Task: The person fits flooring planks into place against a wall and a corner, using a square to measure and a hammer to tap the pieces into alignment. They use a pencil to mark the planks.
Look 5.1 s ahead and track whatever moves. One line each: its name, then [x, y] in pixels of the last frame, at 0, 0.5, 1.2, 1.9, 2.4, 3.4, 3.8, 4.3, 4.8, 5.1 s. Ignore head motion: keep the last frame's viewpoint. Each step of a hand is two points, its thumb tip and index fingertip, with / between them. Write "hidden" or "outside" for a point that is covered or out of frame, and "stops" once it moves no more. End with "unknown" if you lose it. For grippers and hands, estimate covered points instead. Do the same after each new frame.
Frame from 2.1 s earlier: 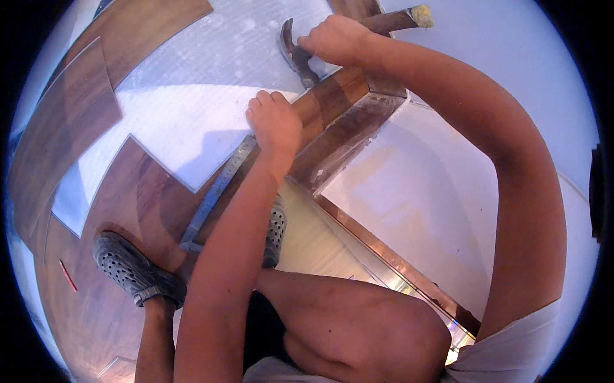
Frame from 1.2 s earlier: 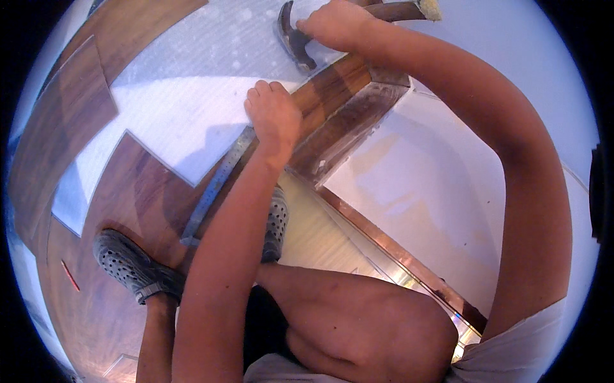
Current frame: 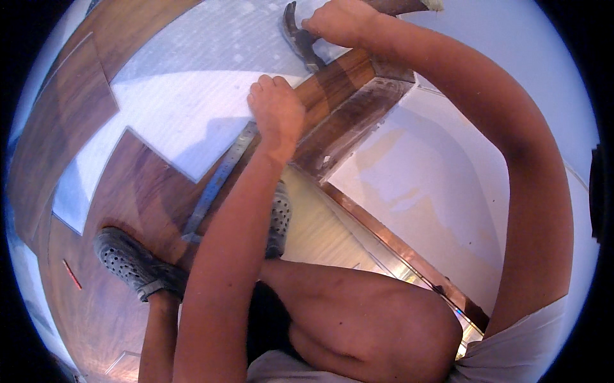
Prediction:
claw hammer: [334, 22] [280, 5] outside [228, 203] [277, 219] [277, 236] [277, 247] stops
metal try square: [218, 181] [202, 208] [178, 160] [94, 266] [96, 287] stops
reddish-brown flooring plank: [61, 126] [61, 126] [61, 126] [61, 126] [70, 116] [56, 143] [165, 53] [256, 77] [257, 84] [256, 83]
left hand: [285, 97]/[281, 90] [257, 144]/[257, 123] [163, 190]/[159, 174] [108, 279]/[96, 268] [43, 182]/[24, 159] unknown
right hand: [322, 30]/[326, 30] outside outside [239, 205]/[250, 190] [272, 218]/[281, 216] [239, 204]/[246, 196] [242, 35]/[253, 37] [329, 62]/[325, 62] [326, 67]/[322, 68] [328, 64]/[325, 64]

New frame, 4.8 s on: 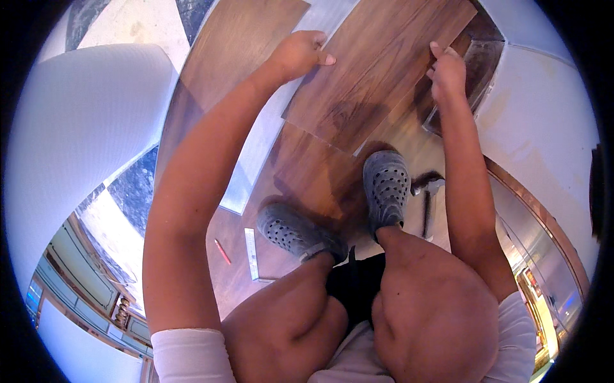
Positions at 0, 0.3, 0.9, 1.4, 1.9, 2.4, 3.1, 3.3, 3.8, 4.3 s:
reddish-brown flooring plank: [379, 65] [378, 64] [375, 69] [372, 68] [370, 69] [371, 69] [367, 70] stops
left hand: [333, 61]/[312, 54] [330, 59]/[316, 52] [330, 61]/[312, 56] [331, 64]/[313, 55] [326, 67]/[307, 61] [300, 96]/[287, 97] [297, 98]/[284, 96] [287, 120]/[276, 115] [284, 125]/[272, 120] [287, 115]/[274, 111]

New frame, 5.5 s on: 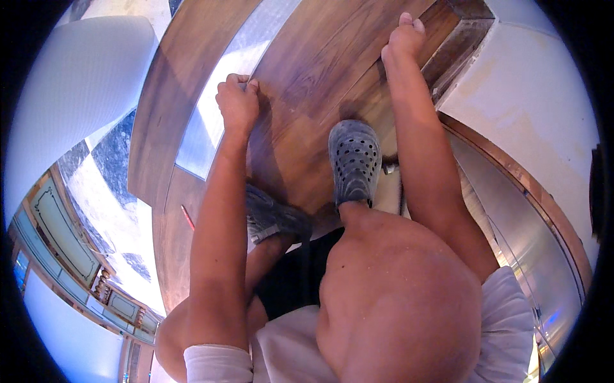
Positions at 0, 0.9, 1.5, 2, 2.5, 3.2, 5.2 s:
claw hammer: [391, 166] [391, 166] [391, 166] [391, 166] [391, 166] [391, 166] [412, 162]
reddish-brown flooring plank: [331, 50] [337, 43] [335, 40] [338, 46] [327, 42] [329, 42] [340, 33]
left hand: [255, 82]/[244, 80] [268, 75]/[245, 78] [264, 78]/[244, 80] [267, 79]/[248, 81] [272, 77]/[253, 79] [284, 82]/[255, 80] [295, 87]/[262, 68]
right hand: [405, 16]/[406, 15] [391, 19]/[398, 29] [370, 30]/[381, 42] [284, 7]/outside [332, 13]/outside [328, 14]/outside [399, 167]/[410, 156]

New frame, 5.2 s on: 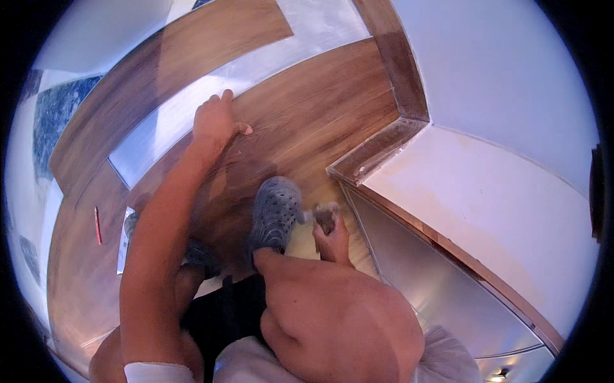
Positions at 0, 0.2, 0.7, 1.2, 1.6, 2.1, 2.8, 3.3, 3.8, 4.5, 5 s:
claw hammer: [327, 222] [294, 144] [302, 16] [263, 42] [270, 47] [271, 49] [289, 37] [293, 37] [304, 28] [267, 51] [277, 182]
reddish-brown flooring plank: [307, 101] [306, 84] [304, 96] [299, 101] [300, 99] [296, 101] [301, 97] [300, 95] [303, 97] [334, 86] [329, 99]
left hand: [249, 131]/[230, 101] [245, 132]/[226, 102] [253, 130]/[233, 102] [250, 128]/[231, 102] [251, 128]/[231, 103] [248, 130]/[231, 104] [246, 131]/[230, 104] [246, 133]/[229, 107] [244, 131]/[228, 109] [242, 125]/[244, 101] [298, 75]/[301, 57]
right hand: [315, 225]/[324, 218] [274, 139]/[290, 123] [289, 27]/[280, 19] [282, 30]/[280, 26] [290, 35]/[288, 28] [286, 35]/[282, 28] [306, 27]/[306, 23] [308, 29]/[308, 24] [317, 29]/[312, 24] [259, 40]/[274, 40] [265, 189]/[278, 180]

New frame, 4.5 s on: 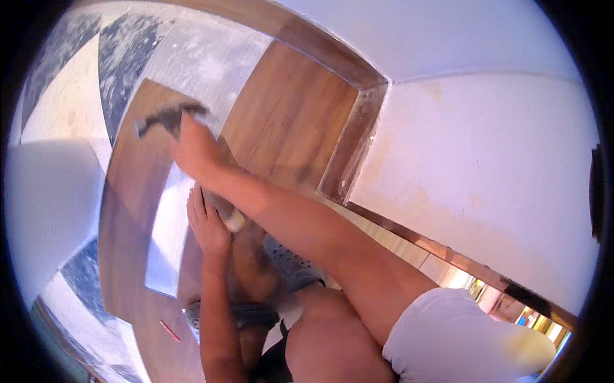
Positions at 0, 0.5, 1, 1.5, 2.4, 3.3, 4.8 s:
claw hammer: [187, 142] [277, 233] [285, 218] [286, 216] [213, 61] [216, 73] [298, 196]
reddish-brown flooring plank: [269, 120] [271, 136] stops
left hand: [219, 206]/[206, 189] [232, 132]/[223, 114] [241, 122]/[229, 111] [244, 124]/[232, 109] [224, 165]/[206, 163] [229, 173]/[211, 164] [133, 294]/[131, 295]
right hand: [175, 138]/[187, 123] [271, 245]/[279, 229] [280, 227]/[290, 212] [280, 221]/[289, 207] [216, 59]/[216, 57] [225, 57]/[223, 53] [289, 200]/[304, 188]

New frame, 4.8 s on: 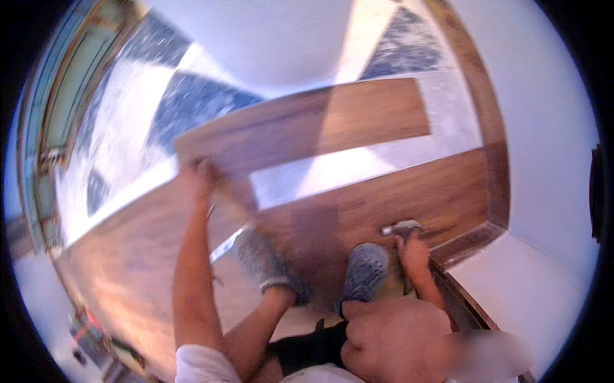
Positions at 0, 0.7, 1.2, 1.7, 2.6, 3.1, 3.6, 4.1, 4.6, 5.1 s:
brown flooring plank: [302, 124] [304, 133] [384, 131] [378, 134] [373, 141] [371, 144] [369, 152] [368, 146] [369, 145] [367, 150]
left hand: [210, 163]/[204, 161] [157, 187]/[165, 188] [256, 183]/[244, 170] [256, 176]/[229, 155] [255, 180]/[229, 155] [256, 182]/[230, 155] [255, 182]/[230, 155] [257, 181]/[231, 155] [265, 204]/[232, 164] [264, 206]/[232, 164]
right hand: [399, 238]/[411, 241] [339, 156]/[332, 157] [461, 140]/[454, 131] [449, 143]/[445, 136] [449, 150]/[445, 141] [452, 157]/[448, 148] [457, 158]/[454, 150] [463, 156]/[461, 147] stops

